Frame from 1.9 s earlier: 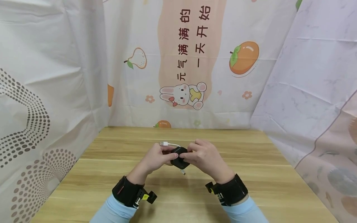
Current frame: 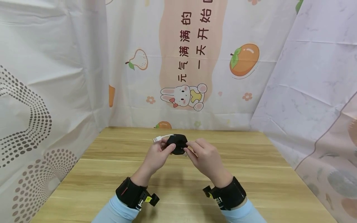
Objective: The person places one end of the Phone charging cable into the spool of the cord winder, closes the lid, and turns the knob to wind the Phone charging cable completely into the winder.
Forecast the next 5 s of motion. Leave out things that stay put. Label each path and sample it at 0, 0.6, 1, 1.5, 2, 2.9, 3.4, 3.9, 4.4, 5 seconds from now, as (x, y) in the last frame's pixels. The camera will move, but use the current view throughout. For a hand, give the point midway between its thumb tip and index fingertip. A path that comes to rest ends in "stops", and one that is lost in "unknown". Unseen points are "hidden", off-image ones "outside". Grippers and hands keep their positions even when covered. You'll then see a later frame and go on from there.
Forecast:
black cord winder: (177, 144) (179, 146) (180, 158) (183, 151) (184, 148) (179, 148) (180, 152) (182, 157) (183, 149) (183, 146)
white phone charging cable: (165, 136) (166, 137) (175, 143) (172, 139) (174, 138) (167, 139) (170, 140) (176, 143) (174, 138) (176, 137)
left hand: (178, 144) (178, 147) (181, 154) (183, 150) (184, 147) (179, 148) (180, 152) (182, 153) (182, 149) (183, 148)
right hand: (189, 148) (190, 150) (185, 158) (189, 153) (191, 151) (188, 150) (187, 155) (187, 158) (190, 152) (191, 150)

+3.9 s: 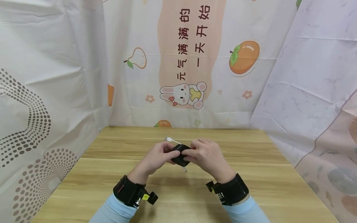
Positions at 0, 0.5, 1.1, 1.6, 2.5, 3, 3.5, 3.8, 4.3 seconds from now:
black cord winder: (181, 155) (182, 148) (182, 145) (178, 148) (178, 153) (181, 159) (183, 155) (182, 151) (182, 148)
white phone charging cable: (175, 142) (173, 137) (175, 136) (172, 135) (179, 139) (185, 144) (185, 139) (183, 136) (182, 133)
left hand: (181, 152) (181, 148) (182, 147) (177, 145) (181, 148) (183, 154) (183, 150) (181, 146) (179, 143)
right hand: (186, 156) (189, 151) (190, 149) (189, 146) (183, 157) (186, 161) (186, 158) (186, 153) (185, 150)

